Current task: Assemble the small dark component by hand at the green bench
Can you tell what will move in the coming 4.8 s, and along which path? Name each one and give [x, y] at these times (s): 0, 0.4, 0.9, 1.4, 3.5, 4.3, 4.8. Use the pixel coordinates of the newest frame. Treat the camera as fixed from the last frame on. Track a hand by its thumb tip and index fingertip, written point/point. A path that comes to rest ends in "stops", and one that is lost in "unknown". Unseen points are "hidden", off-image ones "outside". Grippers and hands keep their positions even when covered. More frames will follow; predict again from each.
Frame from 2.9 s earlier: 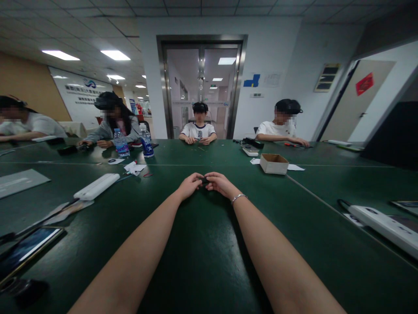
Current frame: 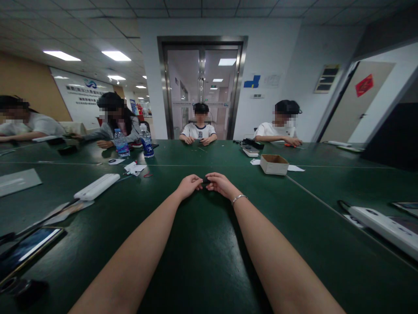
small black component: [206, 182] [206, 182] [205, 180] [202, 184] [110, 229] [198, 184] [195, 183]
left hand: [203, 180]/[202, 182] [204, 181]/[203, 186] [202, 177]/[202, 183] [202, 178]/[200, 180] [113, 230]/[111, 228] [201, 182]/[198, 184] [195, 176]/[195, 181]
right hand: [208, 179]/[206, 176] [208, 178]/[207, 176] [207, 179]/[206, 176] [202, 189]/[204, 182] unknown

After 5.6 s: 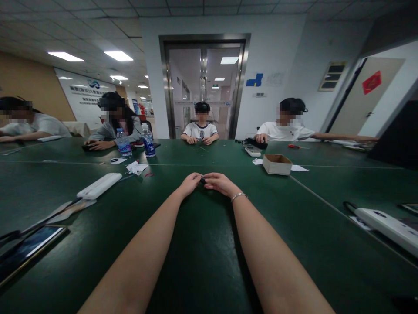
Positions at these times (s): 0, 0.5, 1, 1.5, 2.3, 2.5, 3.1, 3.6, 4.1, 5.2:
left hand: [201, 177]/[203, 178] [201, 177]/[202, 176] [203, 179]/[199, 180] [202, 178]/[200, 180] [201, 176]/[198, 186] [199, 175]/[197, 188] [202, 177]/[199, 182] [202, 177]/[201, 183] [199, 170]/[198, 180] [200, 175]/[200, 183]

